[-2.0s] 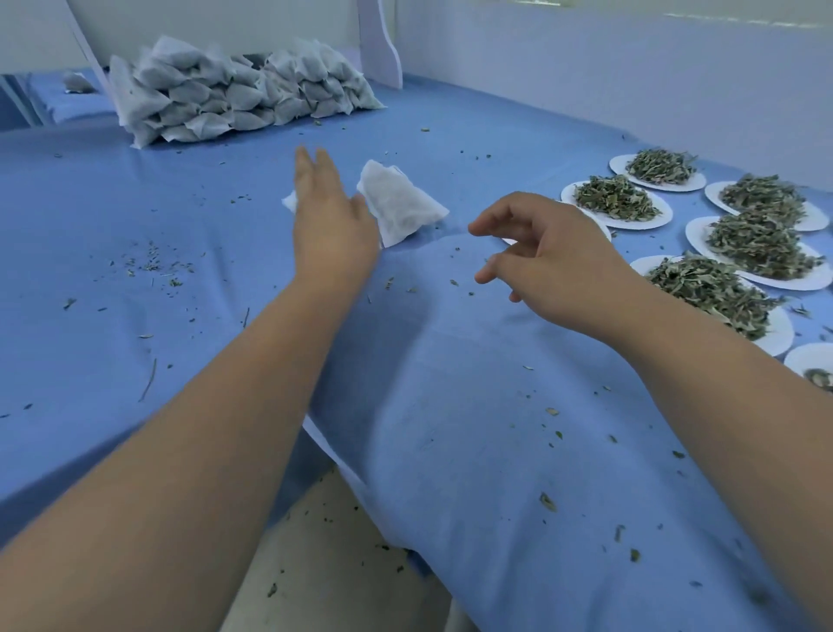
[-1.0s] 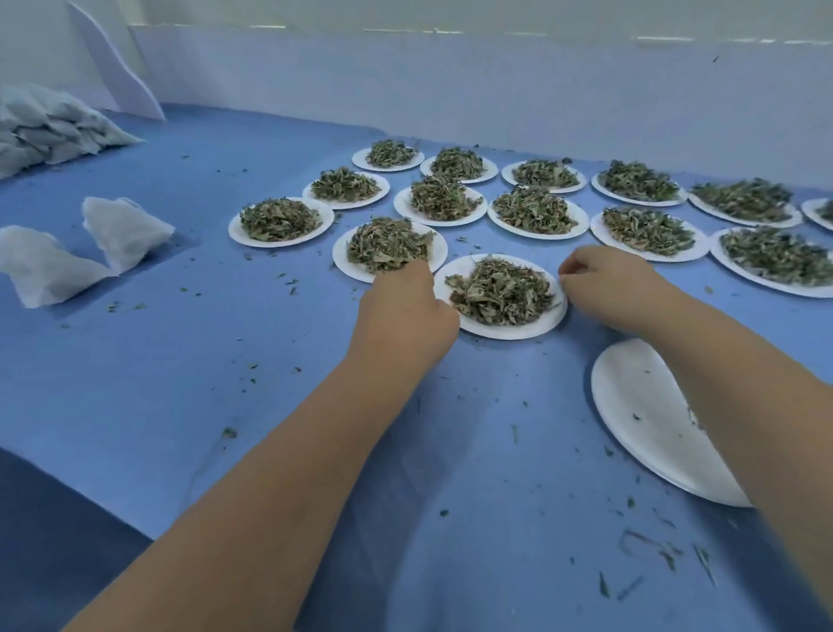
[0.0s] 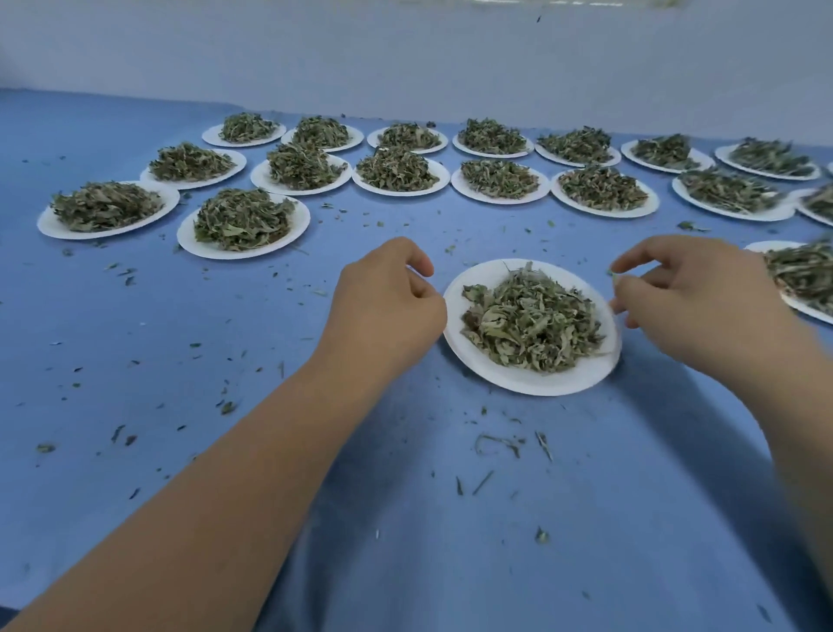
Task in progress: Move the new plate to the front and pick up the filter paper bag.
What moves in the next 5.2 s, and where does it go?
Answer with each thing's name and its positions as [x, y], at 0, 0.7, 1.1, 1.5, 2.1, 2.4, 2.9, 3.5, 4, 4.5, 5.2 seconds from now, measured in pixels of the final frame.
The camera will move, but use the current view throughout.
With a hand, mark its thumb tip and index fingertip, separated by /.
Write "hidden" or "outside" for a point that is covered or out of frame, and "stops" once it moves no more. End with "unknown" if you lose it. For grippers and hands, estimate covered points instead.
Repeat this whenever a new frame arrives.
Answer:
white drawstring filter paper bag: hidden hidden hidden outside outside outside [490, 146] [429, 206] [429, 225] [432, 222] [444, 260]
bunch of dried green herbs: [531, 319] [474, 314] stops
left hand: [417, 289]/[436, 274] [440, 294]/[445, 282] [629, 267]/[640, 249] outside outside outside/[803, 140] [508, 76]/[523, 73] [448, 228]/[431, 216] [438, 275]/[449, 220] [451, 259]/[454, 236] [417, 274]/[435, 251]
right hand: [628, 279]/[608, 274] [617, 284]/[600, 276] [712, 271]/[695, 264] outside outside outside [582, 132]/[590, 100] [463, 226]/[451, 225] [480, 255]/[452, 256] [416, 268]/[447, 276] [524, 267]/[511, 246]

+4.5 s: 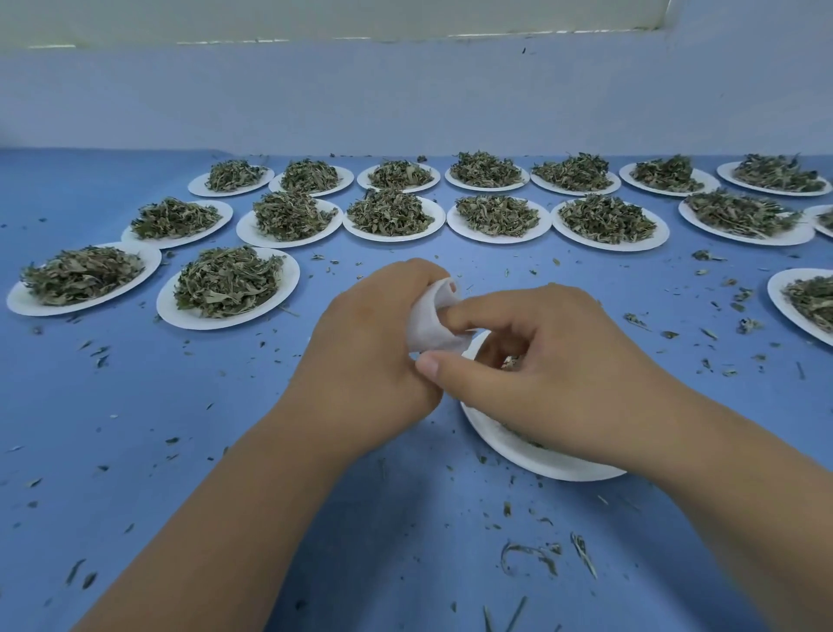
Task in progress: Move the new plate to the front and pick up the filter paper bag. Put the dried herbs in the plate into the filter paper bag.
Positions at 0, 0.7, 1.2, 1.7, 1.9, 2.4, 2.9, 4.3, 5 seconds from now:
white drawstring filter paper bag: [433, 322] [448, 342] [492, 323] [489, 327] [493, 337] [506, 350] [516, 356] [523, 346] [508, 337]
bunch of dried green herbs: [482, 367] [482, 367] [547, 383] [550, 369] [560, 351] [547, 347] [541, 377] [562, 400] [562, 393]
left hand: [456, 334]/[457, 306] [418, 343]/[436, 316] [455, 320]/[469, 291] [449, 337]/[473, 294] [458, 345]/[477, 305] [495, 365]/[494, 323] [513, 375]/[494, 348] [518, 359]/[510, 348] [507, 339]/[507, 309]
right hand: [417, 358]/[454, 360] [543, 347]/[524, 319] [569, 426]/[531, 355] [576, 359]/[563, 324] [589, 336]/[590, 303] [557, 339]/[558, 308] [542, 353]/[511, 349] [517, 362]/[510, 392] [539, 401]/[537, 360]

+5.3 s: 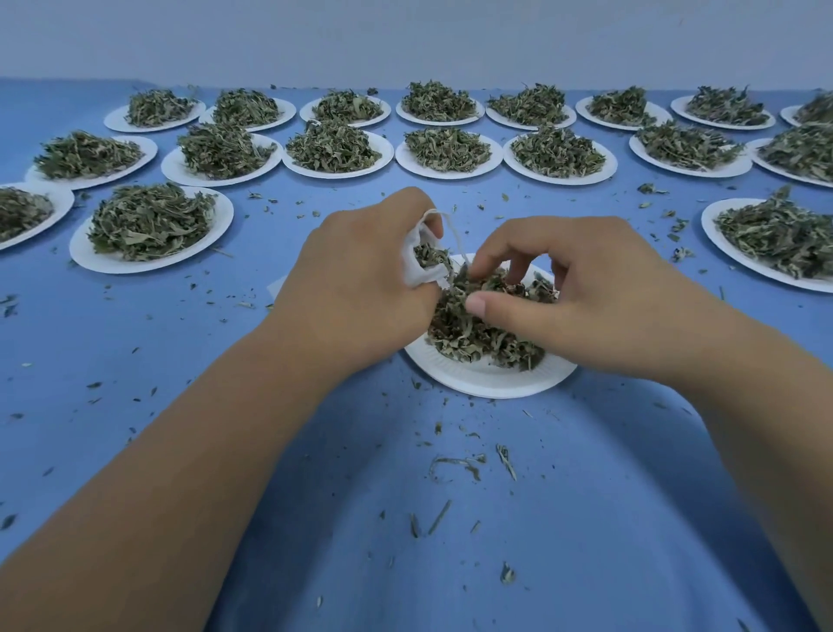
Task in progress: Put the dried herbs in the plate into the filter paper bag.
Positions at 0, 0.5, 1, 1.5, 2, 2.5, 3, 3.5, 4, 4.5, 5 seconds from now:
white drawstring filter paper bag: [422, 255] [431, 256] [430, 270] [431, 263] [436, 263] [436, 251] [444, 219] [451, 221] [448, 244] [468, 275] [351, 204]
bunch of dried green herbs: [484, 318] [477, 336] [477, 336] [477, 336] [477, 336] [477, 336] [477, 336] [477, 336] [477, 336] [479, 321] [480, 310]
left hand: [437, 266]/[437, 231] [451, 272]/[457, 203] [434, 284]/[462, 198] [448, 279]/[458, 198] [450, 286]/[469, 197] [445, 278]/[468, 151] [397, 260]/[409, 188] [445, 264]/[437, 194] [431, 280]/[429, 234] [465, 294]/[459, 262] [320, 233]/[312, 181]
right hand: [473, 298]/[475, 286] [465, 279]/[458, 265] [446, 283]/[425, 286] [500, 284]/[442, 295] [489, 289]/[461, 318] [463, 282]/[424, 292] [487, 234]/[463, 242] [466, 251]/[465, 232] [437, 294]/[433, 282] [416, 320]/[441, 341] [470, 350]/[455, 261]

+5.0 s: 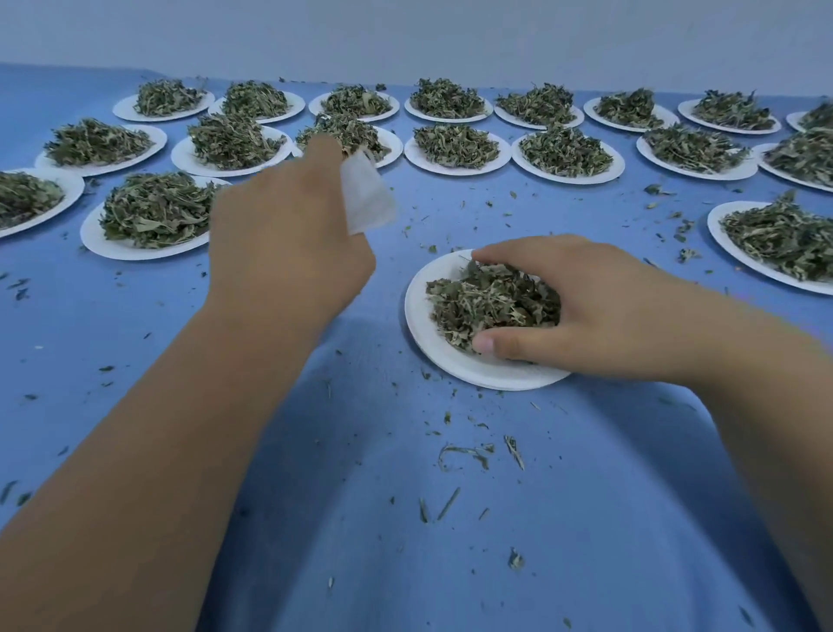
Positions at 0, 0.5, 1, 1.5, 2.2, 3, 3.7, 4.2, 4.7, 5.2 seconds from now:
white drawstring filter paper bag: [364, 195] [416, 254] [419, 251] [434, 266] [444, 271] [460, 259] [472, 265] [484, 278] [502, 283] [494, 257]
bunch of dried green herbs: [492, 302] [484, 297] [491, 290] [493, 289] [483, 303] [486, 304] [505, 278] [507, 286] [514, 288] [510, 273]
left hand: [333, 224]/[327, 171] [406, 277]/[405, 247] [395, 273]/[415, 233] [431, 290]/[442, 254] [442, 304]/[430, 280] [458, 293]/[450, 266] [490, 286]/[478, 259] [491, 293]/[488, 265] [522, 306]/[523, 296] [493, 315]/[530, 192]
right hand: [482, 341]/[466, 255] [476, 302]/[467, 272] [497, 288]/[482, 250] [509, 258]/[487, 235] [489, 284]/[468, 257] [502, 278]/[484, 265] [512, 262]/[518, 222] [506, 270]/[518, 226] [511, 291]/[498, 281] [501, 276]/[509, 249]

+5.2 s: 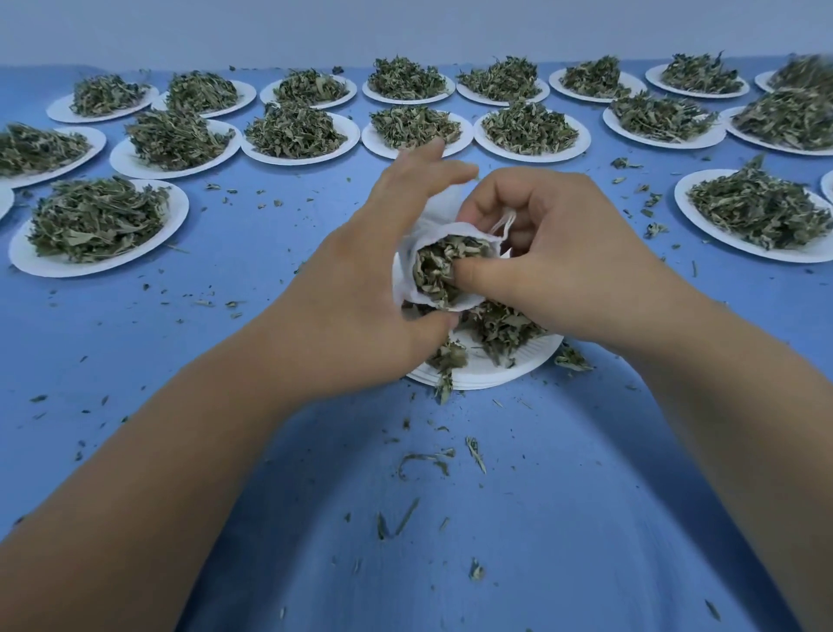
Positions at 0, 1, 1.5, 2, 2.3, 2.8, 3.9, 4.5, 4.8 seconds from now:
white drawstring filter paper bag: [442, 250] [450, 232] [448, 239] [453, 257] [435, 254] [438, 257] [419, 253] [391, 264] [385, 246]
bunch of dried green herbs: [450, 270] [461, 333] stops
left hand: [447, 312]/[473, 179] [430, 249]/[433, 239] [418, 243]/[434, 223] [431, 258]/[448, 245] [404, 244]/[420, 230] [427, 246]/[432, 218] [404, 265]/[441, 197] [377, 296]/[422, 182] [386, 280]/[395, 211]
right hand: [452, 270]/[457, 241] [439, 238]/[451, 228] [444, 244]/[482, 231] [459, 250]/[470, 230] [441, 256]/[451, 222] [402, 292]/[415, 232] [439, 242]/[447, 223] [416, 233]/[430, 219] [443, 214]/[443, 205]

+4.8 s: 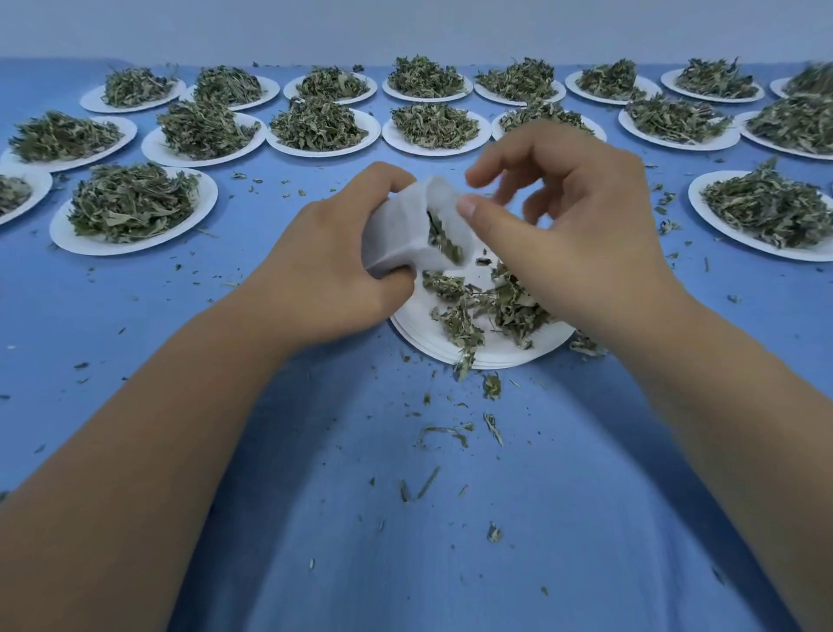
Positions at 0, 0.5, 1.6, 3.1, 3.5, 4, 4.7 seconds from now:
white drawstring filter paper bag: [411, 231] [413, 230] [391, 210] [401, 217] [404, 219] [390, 213] [399, 222]
bunch of dried green herbs: [492, 308] [492, 308] [492, 308] [492, 308] [471, 319] [460, 294] [458, 287]
left hand: [412, 263]/[422, 198] [432, 263]/[422, 199] [392, 232]/[372, 185] [394, 246]/[384, 215] [396, 248]/[389, 216] [386, 240]/[377, 218] [388, 248]/[385, 223]
right hand: [470, 199]/[471, 190] [483, 254]/[436, 251] [561, 384]/[572, 259] [490, 378]/[464, 382] [485, 320]/[458, 310] [426, 324]/[435, 250] [438, 299]/[447, 238]

